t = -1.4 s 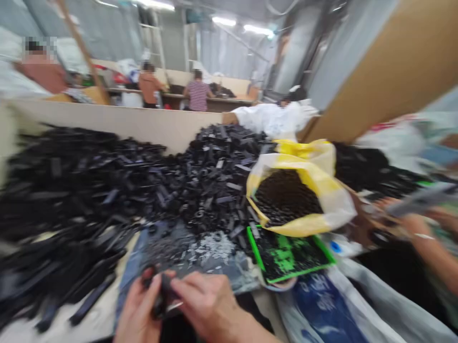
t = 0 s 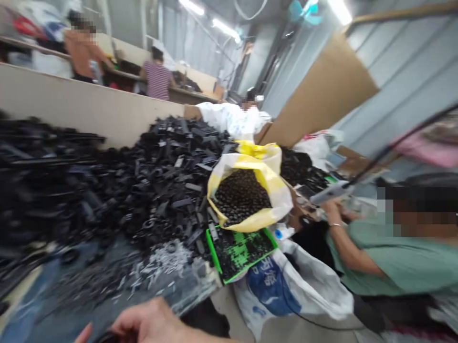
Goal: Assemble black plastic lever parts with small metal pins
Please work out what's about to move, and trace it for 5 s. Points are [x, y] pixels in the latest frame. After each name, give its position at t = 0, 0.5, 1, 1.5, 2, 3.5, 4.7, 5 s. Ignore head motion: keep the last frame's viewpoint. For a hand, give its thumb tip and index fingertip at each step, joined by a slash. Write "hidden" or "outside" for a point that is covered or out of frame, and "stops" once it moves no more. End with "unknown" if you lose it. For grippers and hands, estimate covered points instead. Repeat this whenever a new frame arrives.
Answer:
black plastic lever with ring end: hidden hidden outside outside outside [24, 318] [90, 336] outside

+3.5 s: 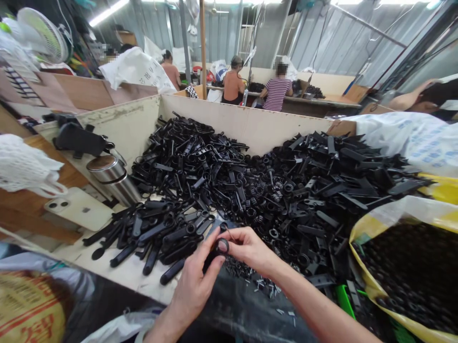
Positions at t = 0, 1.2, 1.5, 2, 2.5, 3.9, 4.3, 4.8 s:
black plastic lever with ring end: [215, 252] [242, 297] [244, 306] [244, 309] [245, 309] [223, 322] [223, 330] [229, 282]
left hand: [219, 253]/[215, 228] [251, 292]/[249, 285] [254, 310]/[257, 296] [252, 315]/[255, 300] [256, 306]/[259, 306] [233, 329]/[224, 307] [234, 332]/[233, 322] [233, 282]/[231, 282]
right hand: [222, 233]/[217, 239] [257, 287]/[246, 280] [258, 293]/[245, 287] [258, 298]/[248, 293] [257, 305]/[250, 294] [231, 312]/[221, 295] [232, 322]/[220, 304] [258, 280]/[256, 287]

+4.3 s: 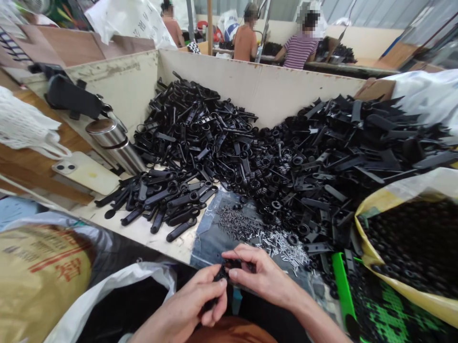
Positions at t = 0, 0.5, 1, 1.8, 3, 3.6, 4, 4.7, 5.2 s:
black plastic lever with ring end: [220, 278] [227, 243] [221, 245] [220, 249] [217, 242] [217, 240] [216, 239] [214, 241] [226, 257]
left hand: [230, 280]/[230, 274] [231, 243]/[229, 244] [226, 244]/[226, 244] [222, 252]/[223, 246] [226, 241]/[221, 239] [223, 238]/[220, 235] [222, 237]/[220, 235] [225, 238]/[219, 247] [246, 257]/[242, 264]
right hand: [229, 273]/[218, 259] [255, 243]/[252, 248] [240, 240]/[242, 254] [227, 239]/[227, 250] [287, 276]/[260, 250] [281, 275]/[257, 250] [273, 273]/[255, 252] [276, 265]/[271, 269] [264, 264]/[262, 267]

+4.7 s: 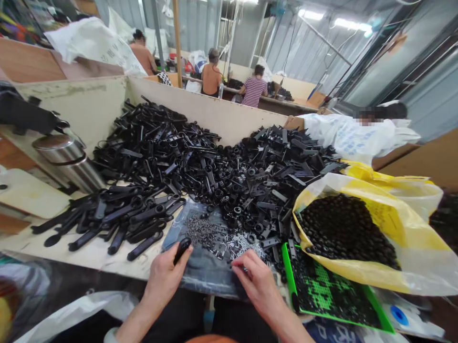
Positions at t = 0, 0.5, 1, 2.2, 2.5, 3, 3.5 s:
black plastic lever with ring end: [181, 252] [192, 264] [195, 270] [202, 259] [202, 261] [200, 268] [199, 270]
left hand: [191, 247]/[187, 258] [209, 258]/[208, 270] [213, 265]/[208, 277] [216, 257]/[211, 269] [215, 256]/[206, 270] [208, 276]/[204, 263] [203, 280]/[197, 262]
right hand: [238, 264]/[233, 269] [227, 264]/[226, 269] [215, 271]/[215, 271] [218, 263]/[216, 265] [219, 264]/[215, 265] [213, 262]/[208, 261] [210, 262]/[204, 264]

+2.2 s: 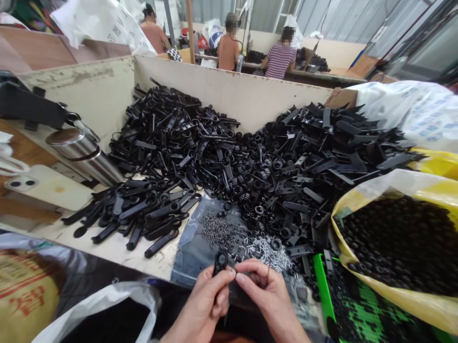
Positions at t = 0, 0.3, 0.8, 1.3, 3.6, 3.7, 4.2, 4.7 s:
black plastic lever with ring end: [220, 267] [220, 268] [218, 274] [217, 276] [206, 272] [205, 272] [204, 259] [196, 259]
left hand: [235, 268]/[229, 277] [235, 266]/[224, 277] [227, 288]/[222, 265] [221, 288]/[214, 262] [215, 270]/[212, 275] [214, 271]/[210, 271] [214, 249]/[215, 253] [205, 246]/[208, 248]
right hand: [238, 274]/[235, 272] [239, 274]/[234, 274] [232, 271]/[227, 270] [228, 272]/[222, 272] [218, 287]/[210, 274] [218, 289]/[210, 280] [267, 224]/[262, 223] [241, 231]/[240, 235]

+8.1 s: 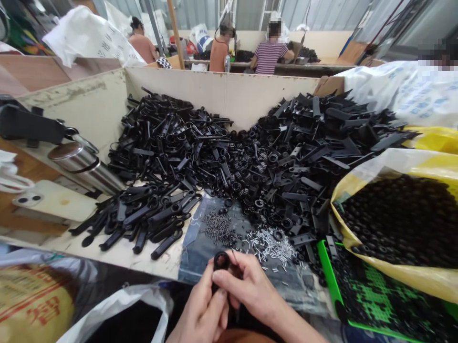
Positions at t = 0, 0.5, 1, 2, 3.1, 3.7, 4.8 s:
black plastic lever with ring end: [220, 271] [159, 232] [160, 228] [161, 220] stops
black plastic lever with ring end: hidden hidden hidden [206, 256] [228, 272] [230, 279] [233, 292]
left hand: [223, 284]/[218, 261] [163, 242]/[161, 221] [166, 210]/[163, 191] [211, 245]/[213, 234] [241, 276]/[242, 261] [242, 277]/[245, 277] [233, 292]/[240, 276]
right hand: [214, 272]/[218, 279] [215, 241]/[211, 238] [221, 186]/[220, 190] [235, 207]/[230, 208] [245, 264]/[236, 266] [247, 275]/[239, 274] [242, 285]/[242, 279]

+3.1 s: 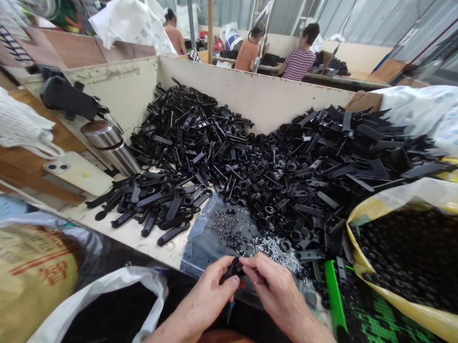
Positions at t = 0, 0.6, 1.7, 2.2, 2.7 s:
black plastic lever with ring end: [231, 272] [232, 279] [233, 292] [224, 285] [220, 294]
left hand: [244, 278]/[245, 263] [244, 279]/[246, 280] [233, 292]/[241, 278] [230, 291]/[228, 273] [229, 288]/[228, 279]
right hand: [250, 267]/[240, 267] [250, 278]/[242, 275] [244, 287]/[242, 281] [232, 269]/[227, 267] [229, 283]/[221, 268]

